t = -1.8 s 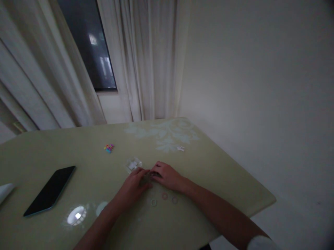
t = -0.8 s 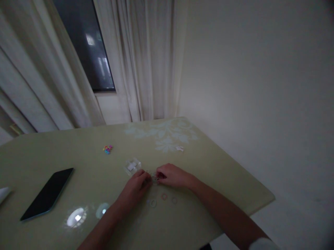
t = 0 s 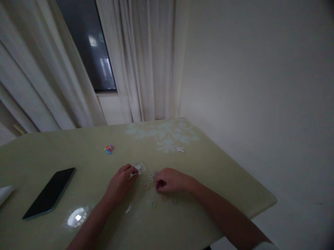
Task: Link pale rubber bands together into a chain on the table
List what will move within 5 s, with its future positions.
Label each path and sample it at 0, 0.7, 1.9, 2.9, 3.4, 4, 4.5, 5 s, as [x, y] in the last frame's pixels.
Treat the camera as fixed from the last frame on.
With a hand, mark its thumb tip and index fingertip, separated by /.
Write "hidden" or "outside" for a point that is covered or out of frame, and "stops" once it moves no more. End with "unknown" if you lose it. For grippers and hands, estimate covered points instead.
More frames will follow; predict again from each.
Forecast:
bunch of pale yellow rubber bands: [131, 176] hidden [148, 174] [134, 173] [137, 185] [147, 178] [144, 174] [137, 169]
left hand: [137, 174]/[138, 175] [150, 184]/[153, 186] [147, 176]/[151, 172] [136, 172]/[141, 172] [138, 184]/[138, 187] [147, 178]/[146, 178] [145, 174]/[144, 172] [138, 168]/[137, 168]
right hand: [159, 191]/[157, 191] [168, 184]/[165, 184] [148, 178]/[149, 178] [153, 188]/[153, 187] [154, 185]/[154, 182] [150, 177]/[152, 178] [147, 174]/[148, 176] [148, 184]/[148, 182]

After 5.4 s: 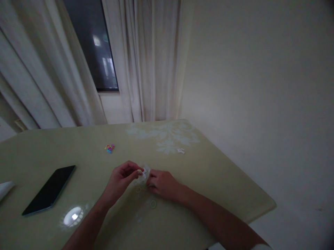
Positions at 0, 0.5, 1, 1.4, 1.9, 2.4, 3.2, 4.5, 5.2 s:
bunch of pale yellow rubber bands: [140, 172] [145, 177] [142, 172] [136, 168] [136, 168] [143, 173] [147, 173] [138, 166] hidden
left hand: [142, 171]/[140, 171] [145, 178]/[146, 176] [144, 173]/[144, 170] [137, 167]/[135, 166] [137, 168]/[137, 166] [144, 174]/[145, 172] [148, 174]/[148, 172] [143, 178]/[139, 161] [140, 175]/[136, 161]
right hand: [147, 188]/[147, 185] [148, 176]/[150, 176] [146, 174]/[147, 174] [137, 197]/[137, 192] [140, 198]/[142, 195] [149, 172]/[150, 177] [149, 171]/[150, 175] [140, 167]/[139, 166] [149, 167]/[150, 166]

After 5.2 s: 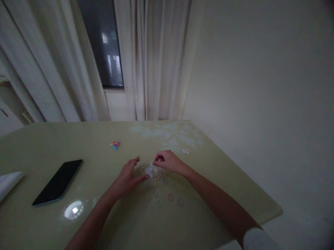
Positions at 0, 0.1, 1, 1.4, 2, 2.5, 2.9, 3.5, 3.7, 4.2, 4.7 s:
left hand: [146, 174]/[142, 159] [146, 170]/[144, 164] [154, 171]/[153, 174] [156, 171]/[153, 175] [159, 174]/[155, 172] [159, 174]/[156, 174] [156, 171]/[151, 171] [155, 170]/[151, 169] [157, 172]/[153, 170] [159, 173]/[155, 172] [161, 175]/[159, 171]
right hand: [154, 166]/[156, 166] [162, 171]/[162, 170] [162, 181]/[160, 180] [161, 173]/[162, 173] [160, 175]/[161, 176] [161, 172]/[161, 174] [163, 179]/[163, 178] [168, 193]/[168, 189] [169, 184]/[168, 182] [167, 173]/[169, 174] [161, 176]/[162, 178]

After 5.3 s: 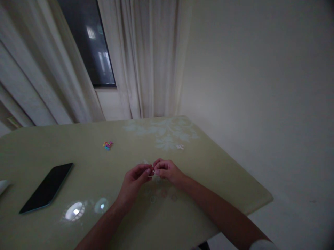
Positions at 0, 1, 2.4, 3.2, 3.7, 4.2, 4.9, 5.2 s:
bunch of pale pink rubber bands: [151, 174] [145, 167] [149, 169] [134, 164] [134, 164] [150, 171] stops
left hand: [152, 170]/[152, 167] [146, 166]/[144, 164] [150, 170]/[148, 166] [139, 162]/[137, 160] [139, 162]/[137, 160] [152, 171]/[150, 167] [153, 173]/[151, 169] [153, 173]/[149, 170]
right hand: [154, 173]/[156, 174] [152, 175]/[152, 173] [154, 168]/[154, 168] [164, 169]/[164, 169] [165, 169]/[166, 169] [152, 175]/[152, 172] [151, 176]/[149, 169] [151, 175]/[149, 170]

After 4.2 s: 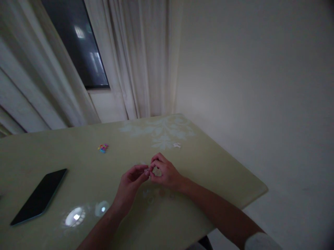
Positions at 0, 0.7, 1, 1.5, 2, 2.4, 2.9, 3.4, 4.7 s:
bunch of pale pink rubber bands: [147, 171] [148, 171] [147, 171] [149, 172] [150, 175] [149, 171] [150, 167] [141, 162] hidden
left hand: [149, 172]/[148, 168] [150, 174]/[148, 170] [150, 173]/[146, 171] [149, 175]/[150, 170] [150, 178]/[150, 176] [149, 174]/[148, 172] [140, 166]/[140, 165] [134, 166]/[136, 163] [128, 182]/[127, 186]
right hand: [150, 175]/[150, 172] [149, 176]/[147, 169] [149, 175]/[147, 170] [149, 176]/[149, 171] [149, 179]/[150, 175] [149, 174]/[148, 173] [150, 168]/[149, 168] [142, 161]/[139, 161] [165, 180]/[165, 180]

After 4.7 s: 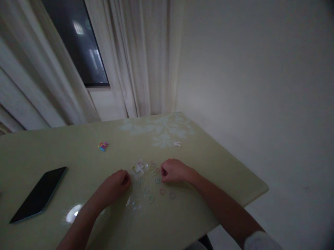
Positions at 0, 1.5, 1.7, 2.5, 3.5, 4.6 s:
left hand: [128, 180]/[127, 184] [135, 183]/[137, 188] unknown
right hand: [165, 178]/[165, 178] [141, 181]/[143, 181] [145, 180]/[147, 178] [155, 170]/[155, 169] [150, 174]/[153, 173] [149, 173]/[151, 174]

